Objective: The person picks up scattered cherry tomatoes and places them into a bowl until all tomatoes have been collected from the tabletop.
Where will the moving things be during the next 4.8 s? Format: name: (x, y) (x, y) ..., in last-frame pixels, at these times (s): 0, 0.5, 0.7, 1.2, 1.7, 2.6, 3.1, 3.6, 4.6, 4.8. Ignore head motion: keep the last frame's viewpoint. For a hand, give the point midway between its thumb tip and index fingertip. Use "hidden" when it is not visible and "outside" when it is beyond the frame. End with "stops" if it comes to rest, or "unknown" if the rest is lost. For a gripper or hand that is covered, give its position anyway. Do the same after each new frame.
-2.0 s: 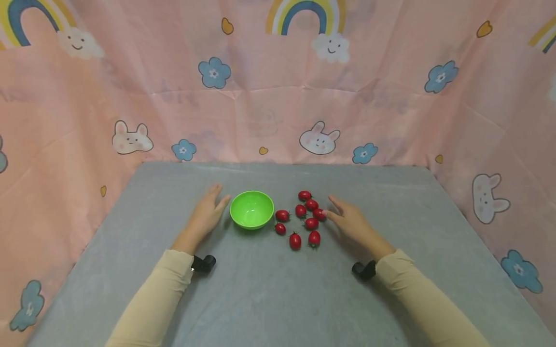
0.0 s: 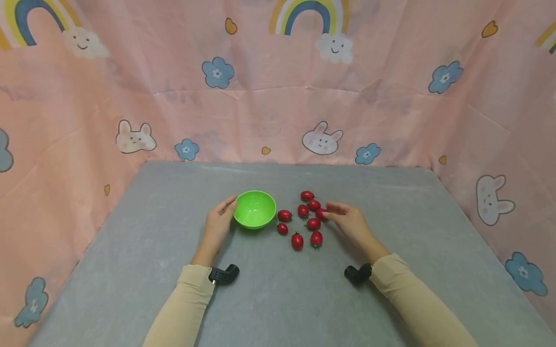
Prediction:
red cherry tomato: (321, 215) (320, 213) (321, 213) (320, 213) (321, 214) (320, 213) (315, 210) (310, 208) (292, 207) (289, 207)
right hand: (333, 207) (331, 208) (330, 209) (330, 209) (330, 210) (330, 210) (326, 209) (319, 208) (303, 205) (300, 204)

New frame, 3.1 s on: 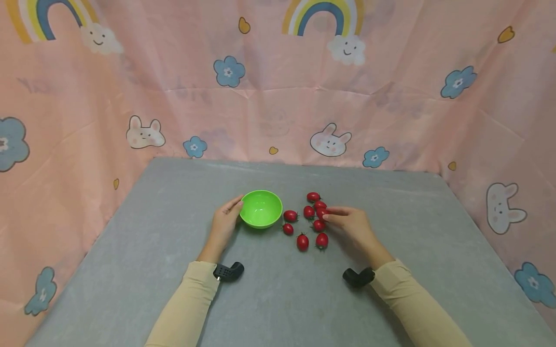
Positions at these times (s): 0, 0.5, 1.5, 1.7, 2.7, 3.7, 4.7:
red cherry tomato: (321, 212) (317, 210) (299, 208) (295, 207) (279, 202) (264, 200) (256, 204)
right hand: (332, 211) (326, 209) (310, 206) (307, 205) (289, 201) (275, 198) (264, 202)

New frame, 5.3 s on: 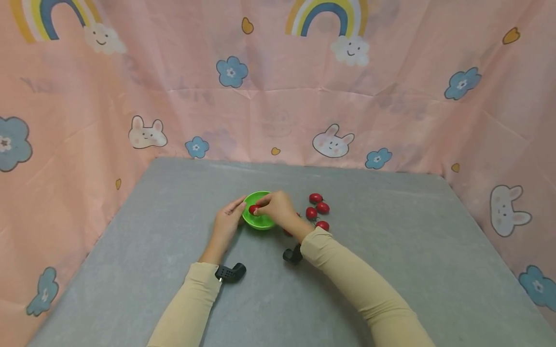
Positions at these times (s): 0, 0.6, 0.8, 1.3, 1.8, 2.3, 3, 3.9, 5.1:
right hand: (263, 208) (262, 212) (262, 212) (262, 213) (263, 212) (269, 205) (304, 205) (330, 212) (329, 219)

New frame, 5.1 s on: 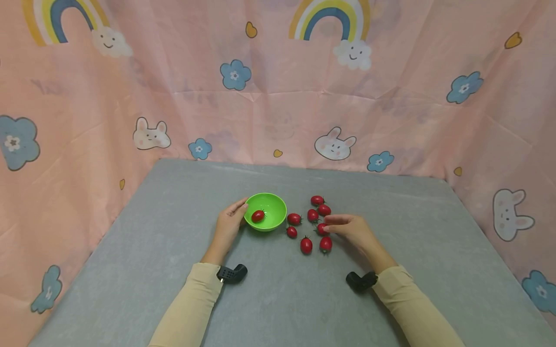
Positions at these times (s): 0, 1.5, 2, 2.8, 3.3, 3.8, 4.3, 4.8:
red cherry tomato: (322, 229) (322, 229) (322, 222) (314, 216) (305, 212) (293, 208) (282, 206) (274, 202)
right hand: (331, 221) (328, 224) (329, 219) (321, 211) (314, 207) (301, 204) (289, 202) (282, 199)

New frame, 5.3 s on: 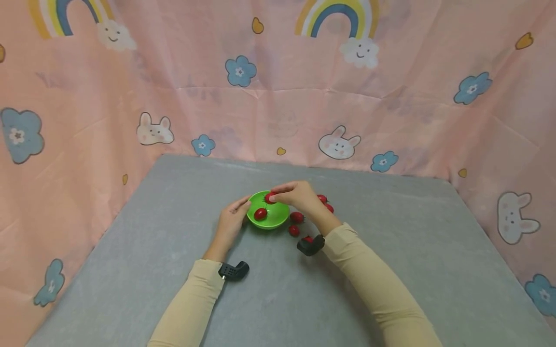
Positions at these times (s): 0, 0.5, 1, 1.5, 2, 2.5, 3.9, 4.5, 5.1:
red cherry tomato: (270, 198) (267, 197) (264, 200) (262, 202) (261, 203) (259, 204) (266, 208) stops
right hand: (278, 194) (275, 193) (272, 196) (269, 200) (268, 201) (267, 201) (307, 195) (321, 197) (334, 199)

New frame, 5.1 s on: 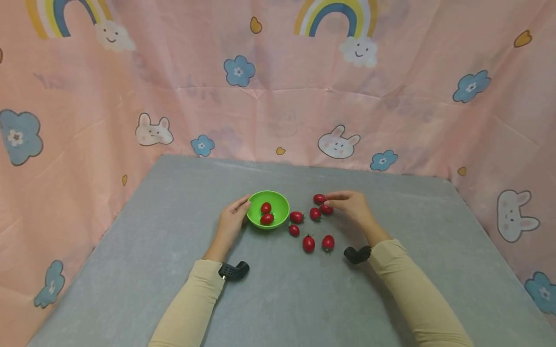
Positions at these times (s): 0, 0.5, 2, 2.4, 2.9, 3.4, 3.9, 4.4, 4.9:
red cherry tomato: (327, 208) (327, 208) (327, 209) (325, 206) (316, 204) (308, 200) (296, 196) (286, 196) (279, 197)
right hand: (333, 199) (336, 200) (332, 205) (332, 204) (324, 201) (316, 197) (304, 193) (295, 194) (287, 195)

